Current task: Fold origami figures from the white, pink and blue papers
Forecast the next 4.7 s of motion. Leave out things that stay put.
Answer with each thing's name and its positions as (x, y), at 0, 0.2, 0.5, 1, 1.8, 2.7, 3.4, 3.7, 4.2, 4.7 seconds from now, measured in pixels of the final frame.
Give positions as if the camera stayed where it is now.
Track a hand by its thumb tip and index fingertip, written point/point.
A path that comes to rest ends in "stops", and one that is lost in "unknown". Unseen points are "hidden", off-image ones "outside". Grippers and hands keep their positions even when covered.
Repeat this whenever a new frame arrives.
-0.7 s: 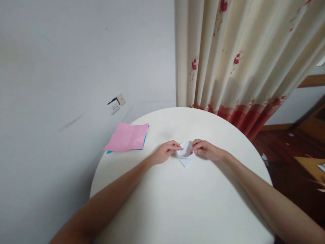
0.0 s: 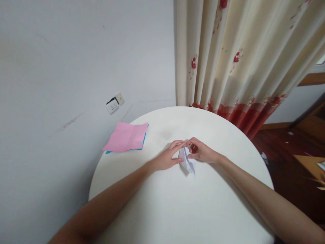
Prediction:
white folded origami paper: (186, 161) (188, 160) (189, 162) (191, 160) (191, 167) (184, 161) (187, 161) (187, 161) (181, 154) (180, 147)
left hand: (184, 160)/(188, 144) (186, 168)/(189, 159) (192, 178)/(194, 177) (190, 163)/(191, 157) (185, 162)/(190, 152) (179, 150)/(184, 138) (182, 156)/(185, 145) (182, 156)/(185, 145) (175, 144)/(176, 134) (178, 149)/(180, 141)
right hand: (187, 158)/(187, 148) (186, 160)/(188, 155) (186, 161)/(187, 158) (187, 161)/(190, 159) (186, 168)/(186, 158) (199, 215)/(188, 179) (196, 229)/(188, 187) (202, 194)/(192, 178) (180, 168)/(181, 151) (177, 154)/(180, 141)

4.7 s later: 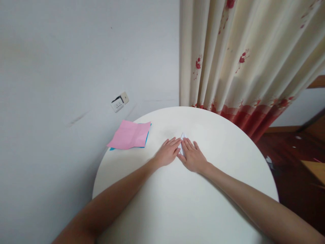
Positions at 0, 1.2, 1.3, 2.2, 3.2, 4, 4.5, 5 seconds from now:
white folded origami paper: (182, 146) (187, 154) (186, 153) (183, 149) (181, 154) (179, 155) stops
left hand: (180, 149)/(182, 141) (180, 154)/(184, 148) (180, 154)/(184, 148) (181, 146)/(182, 150) (174, 149)/(182, 152) (179, 158)/(180, 151) (174, 160)/(173, 160) (171, 168)/(177, 156)
right hand: (178, 154)/(182, 141) (190, 146)/(189, 146) (189, 149)/(190, 147) (184, 146)/(184, 148) (193, 153)/(181, 152) (183, 161)/(179, 148) (185, 163)/(188, 161) (186, 167)/(184, 160)

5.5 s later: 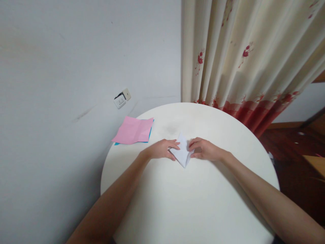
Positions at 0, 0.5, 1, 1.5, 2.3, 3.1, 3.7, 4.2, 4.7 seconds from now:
left hand: (175, 162)/(181, 150) (177, 159)/(181, 148) (178, 155)/(181, 146) unknown
right hand: (191, 157)/(189, 153) (191, 151)/(191, 153) (191, 146)/(192, 149) (191, 146)/(193, 149) (188, 142)/(194, 151) (189, 140)/(184, 140) (185, 148)/(184, 143) (184, 148)/(182, 140) (189, 146)/(185, 137)

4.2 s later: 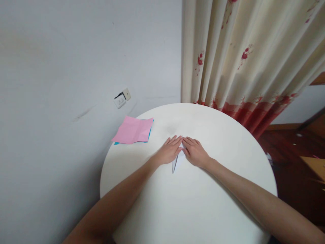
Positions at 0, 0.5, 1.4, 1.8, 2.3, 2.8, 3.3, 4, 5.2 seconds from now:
white folded origami paper: (179, 156) (182, 154) (183, 151) (184, 151) (188, 143) (185, 150) (182, 145) stops
left hand: (181, 148)/(183, 139) (184, 155)/(186, 142) (186, 155)/(184, 141) (187, 165)/(184, 149) (187, 155)/(186, 142) (188, 157)/(186, 143) (176, 149)/(167, 135) (185, 154)/(186, 146) (178, 144)/(183, 139)
right hand: (183, 149)/(181, 140) (188, 146)/(184, 138) (186, 147)/(182, 137) (185, 149)/(182, 140) (192, 143)/(194, 136) (188, 148)/(184, 138) (191, 144)/(191, 135) (193, 143)/(188, 141) (190, 141)/(190, 141)

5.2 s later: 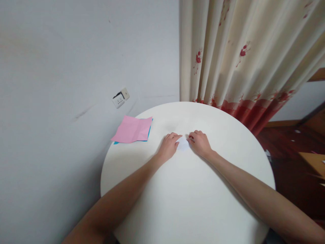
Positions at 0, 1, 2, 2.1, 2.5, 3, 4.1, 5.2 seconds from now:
left hand: (178, 142)/(183, 137) (175, 146)/(173, 137) (179, 147)/(183, 145) (180, 149)/(183, 144) (179, 141)/(181, 141) (180, 144)/(181, 141) (179, 150)/(180, 142) (180, 148)/(181, 145)
right hand: (189, 138)/(190, 139) (185, 146)/(187, 135) (188, 147)/(183, 140) (188, 145)/(183, 141) (189, 140)/(187, 142) (190, 140)/(191, 142) (189, 146)/(188, 143) (187, 155)/(186, 149)

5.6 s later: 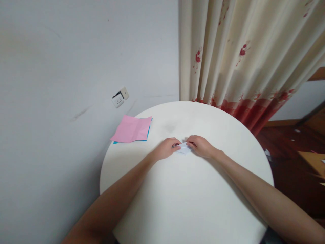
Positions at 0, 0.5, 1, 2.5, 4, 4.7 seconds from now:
white folded origami paper: (183, 148) (184, 147) (181, 145) (183, 145) (182, 139) (182, 144)
left hand: (181, 148)/(182, 147) (179, 147)/(187, 145) (181, 146)/(183, 137) (185, 157)/(181, 142) (179, 136)/(177, 133) (184, 141)/(183, 144)
right hand: (187, 144)/(186, 146) (191, 141)/(186, 138) (182, 148)/(182, 137) (188, 143)/(186, 134) (186, 136)/(187, 133) (184, 142)/(187, 146)

